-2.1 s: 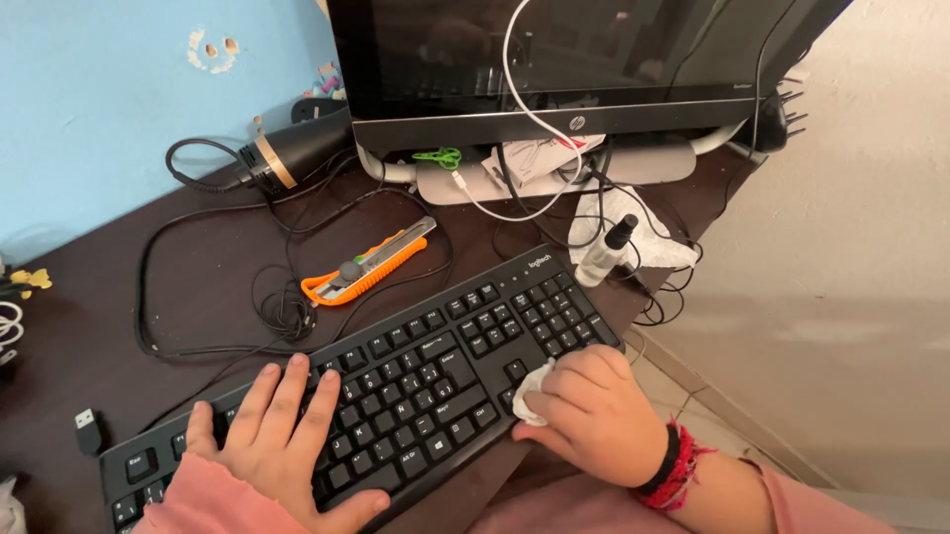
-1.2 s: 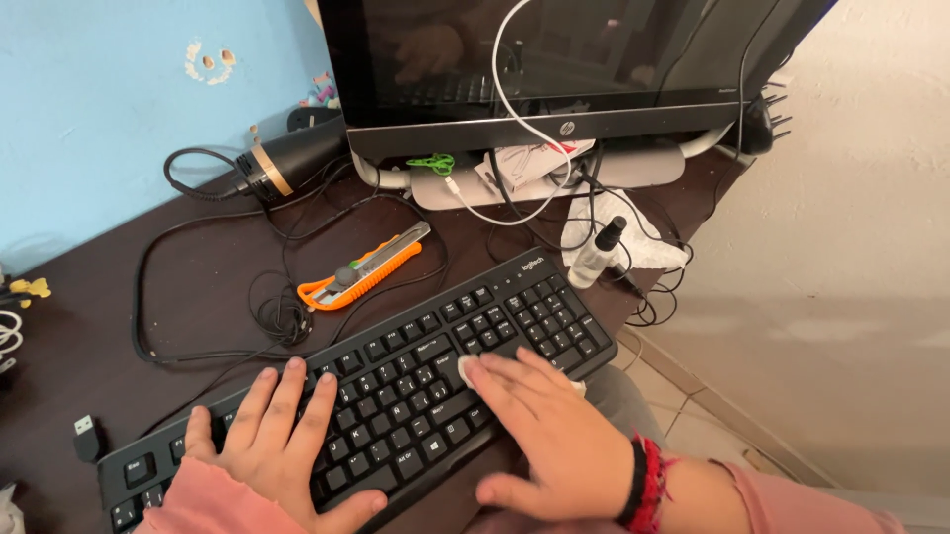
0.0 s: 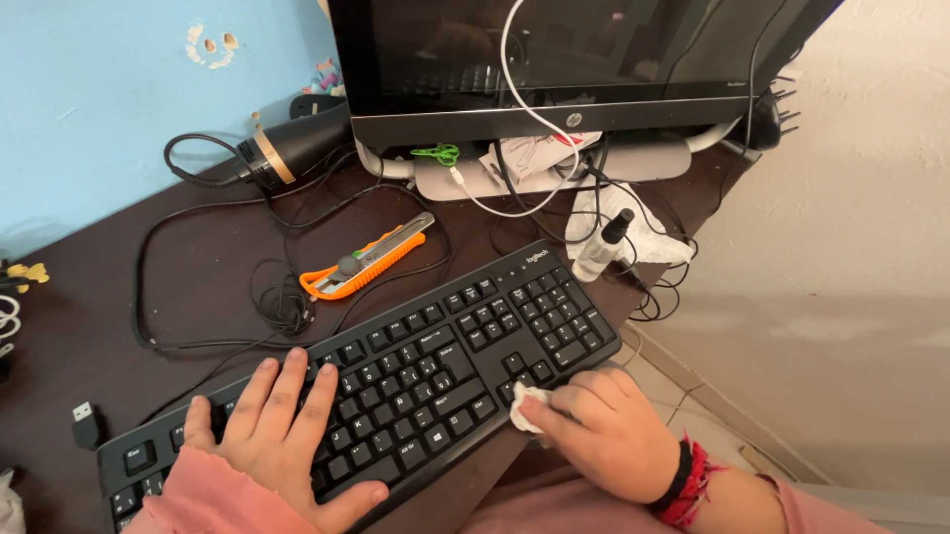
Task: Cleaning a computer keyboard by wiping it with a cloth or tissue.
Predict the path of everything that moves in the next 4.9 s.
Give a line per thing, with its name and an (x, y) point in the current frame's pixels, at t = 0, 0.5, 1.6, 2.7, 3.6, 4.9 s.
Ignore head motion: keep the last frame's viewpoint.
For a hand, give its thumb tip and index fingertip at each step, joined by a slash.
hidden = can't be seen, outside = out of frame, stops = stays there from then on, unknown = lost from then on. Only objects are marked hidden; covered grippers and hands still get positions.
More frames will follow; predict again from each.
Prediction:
crumpled white cleaning wipe: (527, 408) (586, 380) (552, 376) (542, 370) (540, 340) (516, 352)
right hand: (538, 422)/(526, 400) (619, 342)/(591, 342) (539, 359)/(530, 337) (538, 407)/(548, 387) (559, 347)/(528, 341) (531, 369)/(523, 366)

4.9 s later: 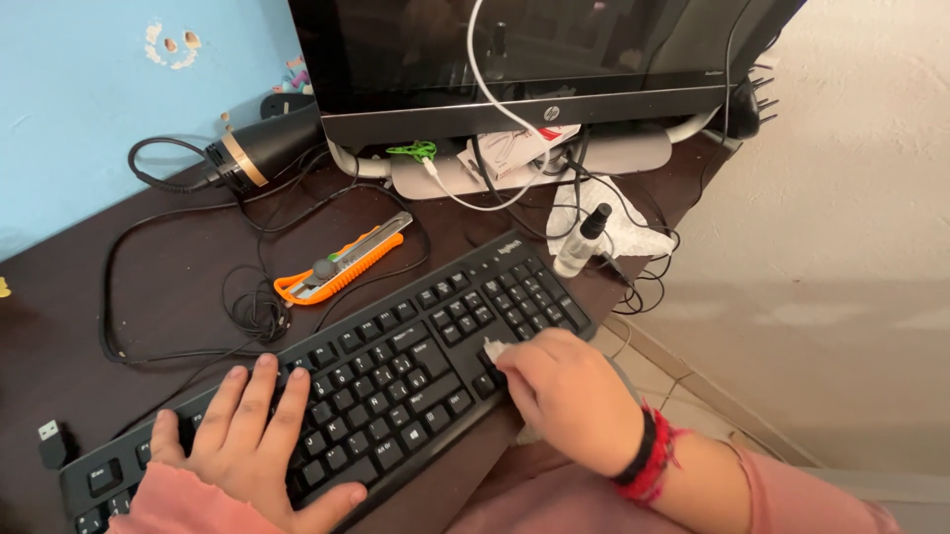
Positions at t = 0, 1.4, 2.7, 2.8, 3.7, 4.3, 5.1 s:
crumpled white cleaning wipe: (497, 353) (523, 402) (507, 413) (514, 415) (508, 421) (505, 398) (523, 384)
right hand: (513, 369)/(504, 367) (503, 334)/(500, 346) (475, 352)/(478, 355) (493, 356)/(494, 357) (474, 347)/(479, 353) (515, 397)/(506, 399) (529, 389)/(525, 388)

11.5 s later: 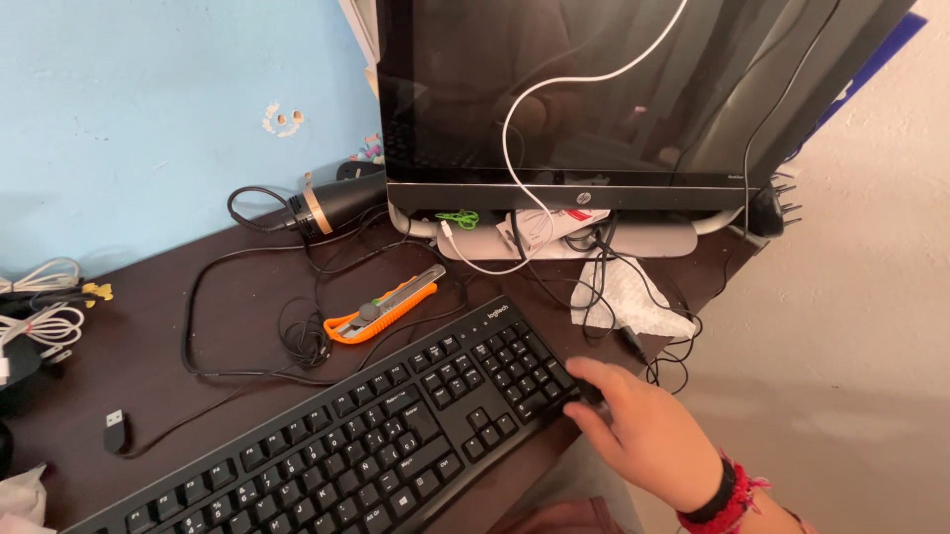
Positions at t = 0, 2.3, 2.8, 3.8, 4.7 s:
crumpled white cleaning wipe: hidden (550, 529) (524, 294) (559, 363) (558, 359)
black Logitech keyboard: (338, 457) (339, 457) (348, 458) (324, 421) (329, 422)
right hand: (576, 412)/(577, 367) (549, 522)/(530, 511) (546, 341)/(512, 319) (557, 419)/(530, 385) (552, 378)/(530, 366)

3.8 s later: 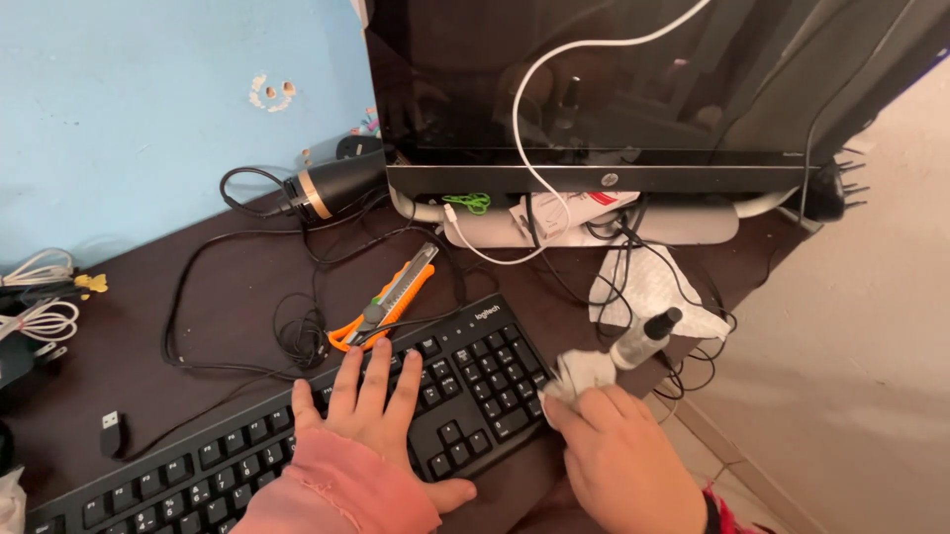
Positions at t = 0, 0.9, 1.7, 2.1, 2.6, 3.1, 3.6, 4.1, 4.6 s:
crumpled white cleaning wipe: (579, 375) (577, 376) (543, 333) (537, 333) (530, 317) (568, 370) (552, 359) (532, 328) (575, 386)
black Logitech keyboard: (315, 452) (317, 459) (322, 466) (318, 460) (313, 457) (312, 458) (311, 472) (301, 477) (296, 479)
right hand: (573, 438)/(545, 399) (569, 399)/(546, 382) (525, 333)/(529, 338) (524, 328)/(515, 325) (526, 323)/(519, 311) (567, 382)/(560, 378) (544, 358)/(543, 359) (525, 333)/(529, 335) (574, 406)/(576, 415)

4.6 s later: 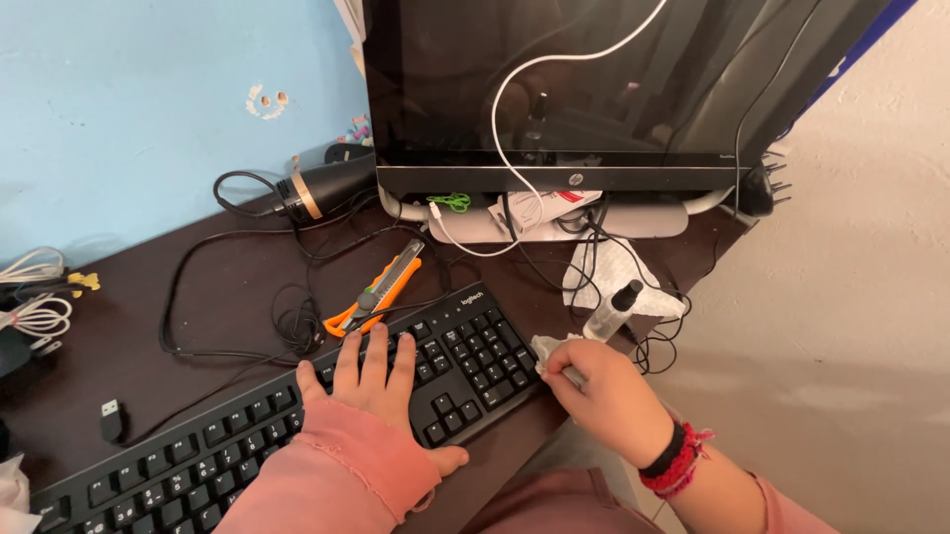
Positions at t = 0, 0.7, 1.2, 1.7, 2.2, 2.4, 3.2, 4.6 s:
crumpled white cleaning wipe: (552, 355) (544, 367) (508, 335) (501, 314) (537, 355) (541, 358) (527, 303) (524, 294)
left hand: (469, 453)/(404, 339) (466, 454)/(405, 337) (464, 448)/(397, 334) (462, 439)/(392, 329) (468, 447)/(403, 336) (469, 449)/(403, 334) (471, 448)/(406, 332) (483, 465)/(425, 342)
right hand: (552, 372)/(554, 380) (545, 382)/(541, 386) (510, 335)/(501, 340) (506, 332)/(498, 338) (536, 375)/(529, 373) (550, 380)/(542, 383) (531, 338)/(525, 344) (520, 322)/(512, 322)

